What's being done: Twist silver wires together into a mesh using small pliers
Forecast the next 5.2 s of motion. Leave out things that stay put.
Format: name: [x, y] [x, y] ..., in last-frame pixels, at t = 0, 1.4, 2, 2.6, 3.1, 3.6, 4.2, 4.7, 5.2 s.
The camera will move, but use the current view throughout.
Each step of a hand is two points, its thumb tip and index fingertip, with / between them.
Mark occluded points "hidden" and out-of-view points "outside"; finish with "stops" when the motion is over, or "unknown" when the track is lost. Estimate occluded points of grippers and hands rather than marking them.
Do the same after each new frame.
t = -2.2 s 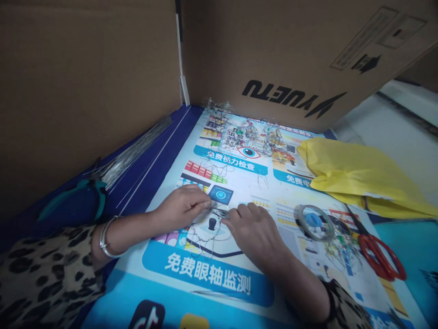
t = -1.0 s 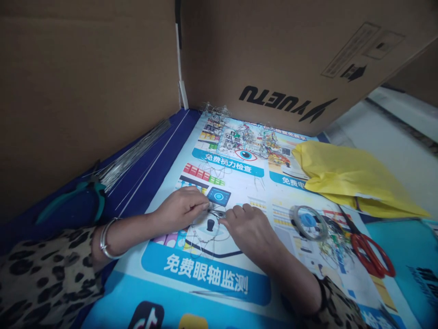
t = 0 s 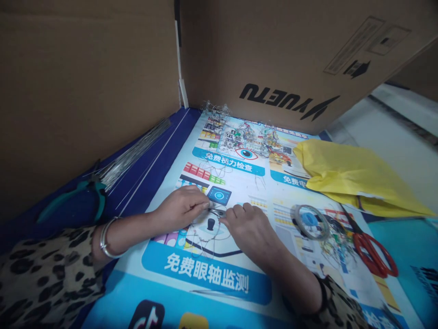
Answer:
small dark pliers: [222, 213] [222, 213] [222, 212] [223, 212] [225, 212] [228, 211] [233, 210] [255, 202] [247, 207]
left hand: [209, 205]/[208, 212] [208, 204]/[208, 210] [208, 204]/[208, 210] [208, 205]/[210, 209] [203, 192]/[209, 185] [205, 217]/[217, 207] [204, 213]/[211, 189] [198, 211]/[215, 200] [219, 256]/[231, 217]
right hand: [223, 219]/[231, 221] [222, 218]/[230, 220] [222, 219]/[231, 221] [223, 219]/[232, 221] [225, 218]/[233, 221] [227, 217]/[233, 214] [233, 216]/[235, 207] [253, 209]/[250, 195] [247, 213]/[244, 198]

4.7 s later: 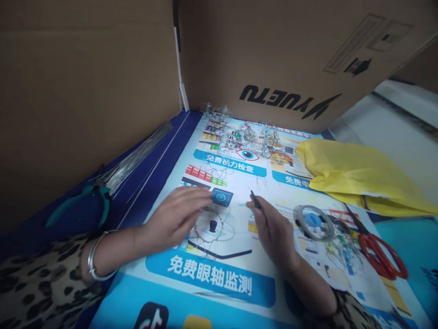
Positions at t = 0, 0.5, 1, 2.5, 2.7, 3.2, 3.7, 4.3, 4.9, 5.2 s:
small dark pliers: [257, 203] [248, 208] [240, 208] [262, 196] [252, 199] [252, 205] [238, 212] [250, 203] [279, 193] [277, 190]
looped silver wire mesh: [209, 228] [213, 226] [216, 225] stops
left hand: [199, 213]/[216, 202] [221, 258]/[233, 218] [211, 211]/[220, 201] [199, 189]/[204, 186] [199, 189]/[203, 186] [204, 192]/[204, 189] [206, 195]/[202, 191] [205, 194]/[202, 189] [204, 194]/[205, 191] [204, 193]/[206, 191]
right hand: [254, 210]/[251, 197] [248, 215]/[246, 199] [242, 215]/[241, 206] [263, 206]/[258, 190] [255, 207]/[250, 195] [248, 210]/[245, 202] [238, 219]/[239, 208] [246, 208]/[255, 206] [278, 194]/[285, 197] [276, 190]/[283, 193]

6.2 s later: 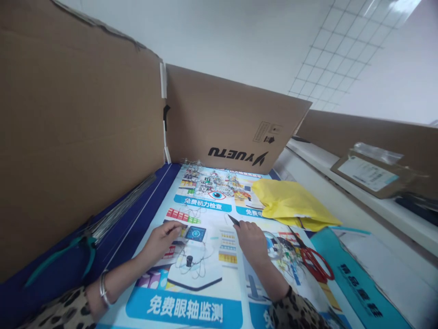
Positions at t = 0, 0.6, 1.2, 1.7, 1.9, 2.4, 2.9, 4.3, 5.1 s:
small dark pliers: [236, 223] [215, 245] [209, 259] [218, 246] [220, 245] [217, 249] [216, 251] [217, 258] [219, 252]
looped silver wire mesh: [192, 259] [200, 266] [194, 271] [198, 254] [197, 255] [198, 257] [197, 259] [198, 260] [198, 256]
left hand: [182, 227]/[186, 227] [204, 257]/[196, 228] [191, 242]/[197, 248] [203, 220]/[204, 227] [203, 224]/[205, 230] [205, 229]/[207, 235] [206, 230]/[207, 237] [213, 238]/[212, 249] [208, 231]/[209, 237]
right hand: [237, 226]/[240, 228] [216, 250]/[218, 250] [207, 264]/[211, 262] [217, 251]/[220, 244] [222, 248]/[222, 239] [221, 252]/[220, 243] [223, 252]/[219, 244] [214, 262]/[214, 262] [216, 256]/[219, 261]

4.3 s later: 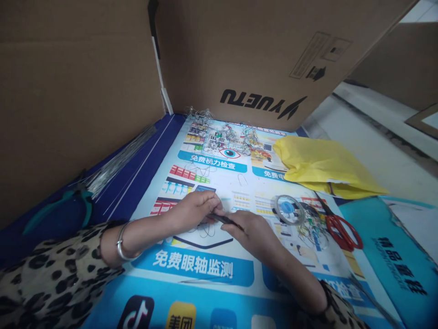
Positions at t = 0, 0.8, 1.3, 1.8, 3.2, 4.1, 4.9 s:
small dark pliers: [228, 221] [230, 215] [229, 219] [231, 212] [233, 209] [221, 220] [219, 220]
left hand: [224, 202]/[222, 213] [218, 194]/[219, 200] [218, 199]/[218, 208] [213, 191]/[212, 202] [214, 189]/[212, 199] [217, 196]/[218, 206] [219, 200]/[218, 211]
right hand: [224, 225]/[224, 224] [226, 219]/[229, 224] [224, 223]/[229, 229] [226, 217]/[229, 215] [229, 213]/[232, 212] [231, 222]/[224, 213] [231, 222]/[222, 216]

